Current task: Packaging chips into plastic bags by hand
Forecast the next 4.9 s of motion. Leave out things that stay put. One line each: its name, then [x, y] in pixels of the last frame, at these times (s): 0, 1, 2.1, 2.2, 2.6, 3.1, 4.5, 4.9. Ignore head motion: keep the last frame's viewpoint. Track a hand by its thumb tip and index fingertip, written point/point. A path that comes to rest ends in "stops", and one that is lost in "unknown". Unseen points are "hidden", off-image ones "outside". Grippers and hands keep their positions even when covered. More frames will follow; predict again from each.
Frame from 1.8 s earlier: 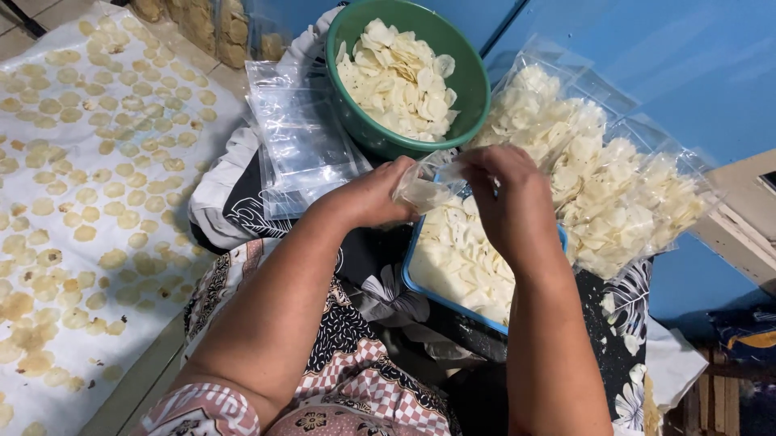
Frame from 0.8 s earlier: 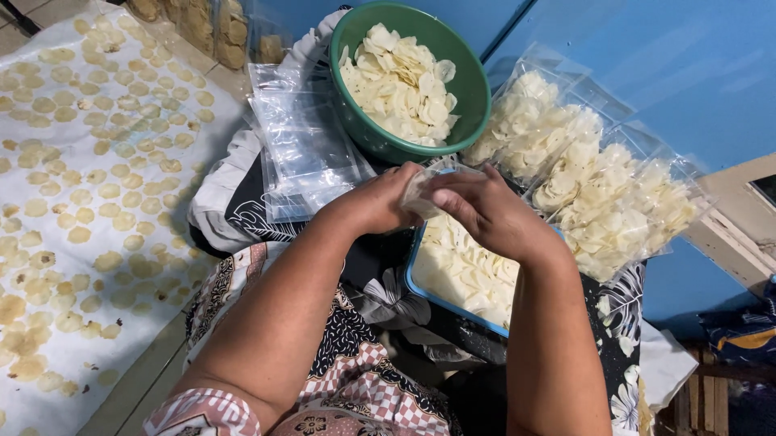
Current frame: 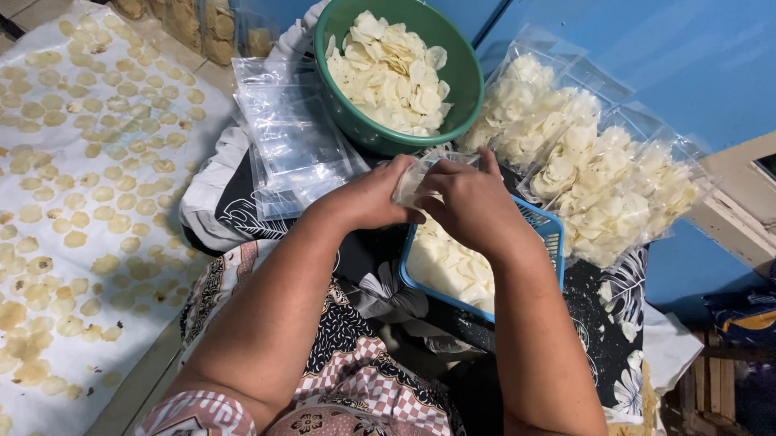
pinch of pale chips: hidden hidden hidden [459, 203] [505, 204] [454, 170] hidden hidden
right hand: [426, 204]/[430, 200] [462, 222]/[447, 211] [446, 229]/[451, 204] [451, 226]/[452, 207] [519, 208]/[516, 202] [458, 172]/[456, 171] [482, 215]/[480, 214] [473, 234]/[464, 221]

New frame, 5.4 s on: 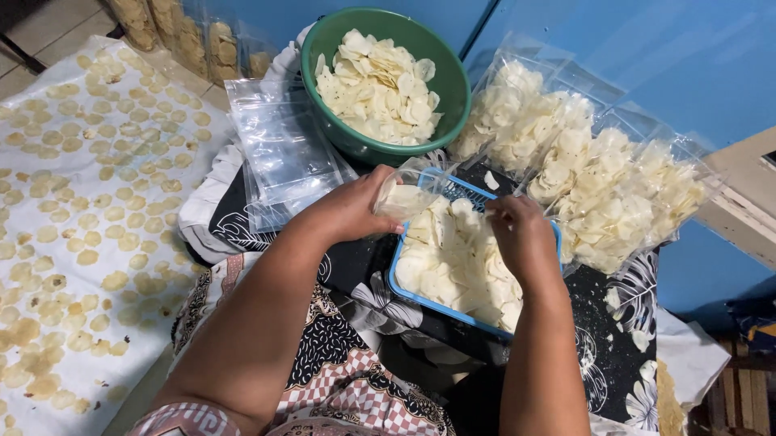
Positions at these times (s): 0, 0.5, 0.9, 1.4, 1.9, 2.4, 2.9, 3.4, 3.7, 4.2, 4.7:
clear plastic bag of chips: [405, 195] [404, 198] [400, 198] [399, 198] [396, 200] [374, 244] [385, 267] [438, 275] [460, 277] [472, 263] [458, 260]
left hand: [399, 231]/[394, 183] [399, 234]/[392, 185] [398, 234]/[391, 187] [399, 235]/[392, 185] [401, 221]/[400, 176] [401, 220]/[408, 194] [414, 222]/[429, 212] [436, 227]/[466, 206] [452, 268]/[474, 219] [445, 241]/[453, 231] [437, 234]/[443, 232]
right hand: [493, 221]/[486, 208] [415, 183]/[414, 175] [410, 191]/[410, 184] [410, 176]/[412, 181] [418, 224]/[417, 212] [403, 236]/[407, 236] [436, 248]/[430, 231] [477, 255]/[474, 240] [497, 269]/[492, 269] [522, 260]/[524, 259] [514, 255]/[514, 259]

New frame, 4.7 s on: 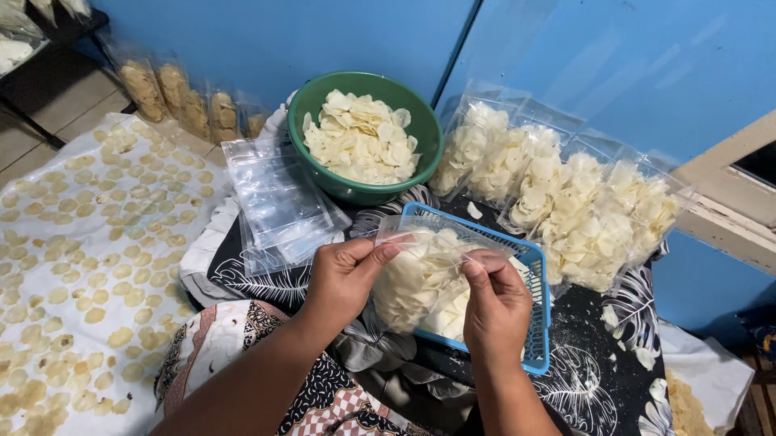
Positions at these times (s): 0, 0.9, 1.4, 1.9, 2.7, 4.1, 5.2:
clear plastic bag of chips: [418, 276] [418, 267] [417, 276] [405, 276] [433, 261] [526, 209] [523, 210]
left hand: [395, 253]/[402, 251] [386, 248]/[373, 268] [391, 252]/[394, 248] [391, 250]/[396, 238] [401, 246]/[403, 231] [403, 277]/[409, 250] [397, 271]/[401, 233]
right hand: [471, 267]/[472, 271] [463, 272]/[464, 271] [469, 272]/[476, 277] [460, 274]/[465, 279] [472, 244]/[475, 244] [563, 209]/[575, 201] [551, 216]/[565, 207]

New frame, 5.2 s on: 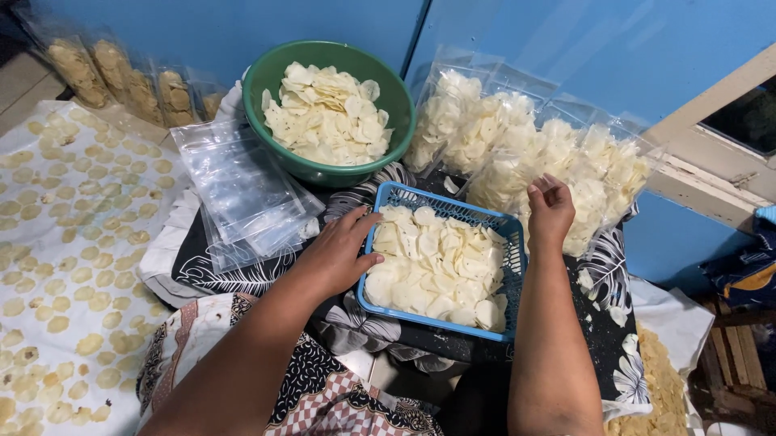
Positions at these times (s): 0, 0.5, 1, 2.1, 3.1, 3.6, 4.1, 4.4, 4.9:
empty clear plastic bag: [236, 182] [236, 182] [236, 182] [225, 173] [283, 164] [376, 267] [431, 170] [426, 178] [442, 180]
left hand: [377, 254]/[378, 214] [372, 255]/[366, 206] [367, 253]/[348, 216] [189, 169]/[178, 172] [232, 134]/[247, 138] [369, 209]/[375, 211] [401, 236]/[406, 217] [427, 260]/[428, 222] [436, 290]/[430, 217]
right hand: [532, 185]/[545, 174] [534, 189]/[554, 175] [518, 221]/[548, 205] [504, 223]/[499, 214] [498, 217]/[491, 204] [451, 246]/[430, 240] [461, 235]/[459, 235] [415, 255]/[409, 248] [417, 254]/[409, 251]

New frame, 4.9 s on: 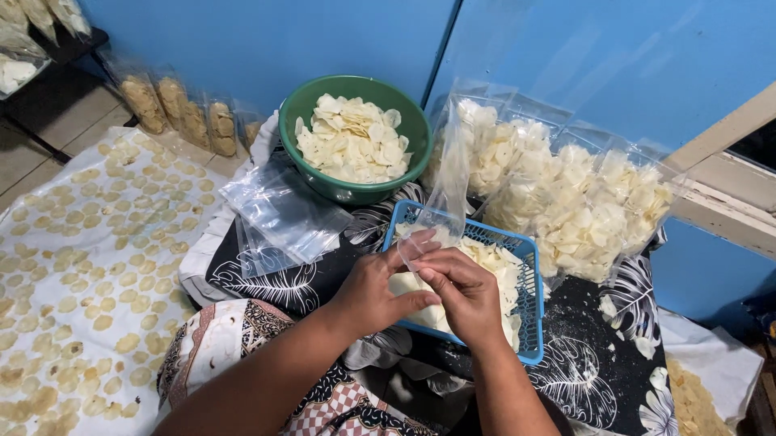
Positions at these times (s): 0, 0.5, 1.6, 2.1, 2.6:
empty clear plastic bag: [441, 200] [422, 208] [417, 225] stops
left hand: [436, 304]/[432, 234] [414, 265]/[428, 223] stops
right hand: [420, 271]/[414, 267] [408, 269]/[416, 252] [410, 276]/[417, 251] [415, 272]/[416, 255] [422, 269]/[418, 270]

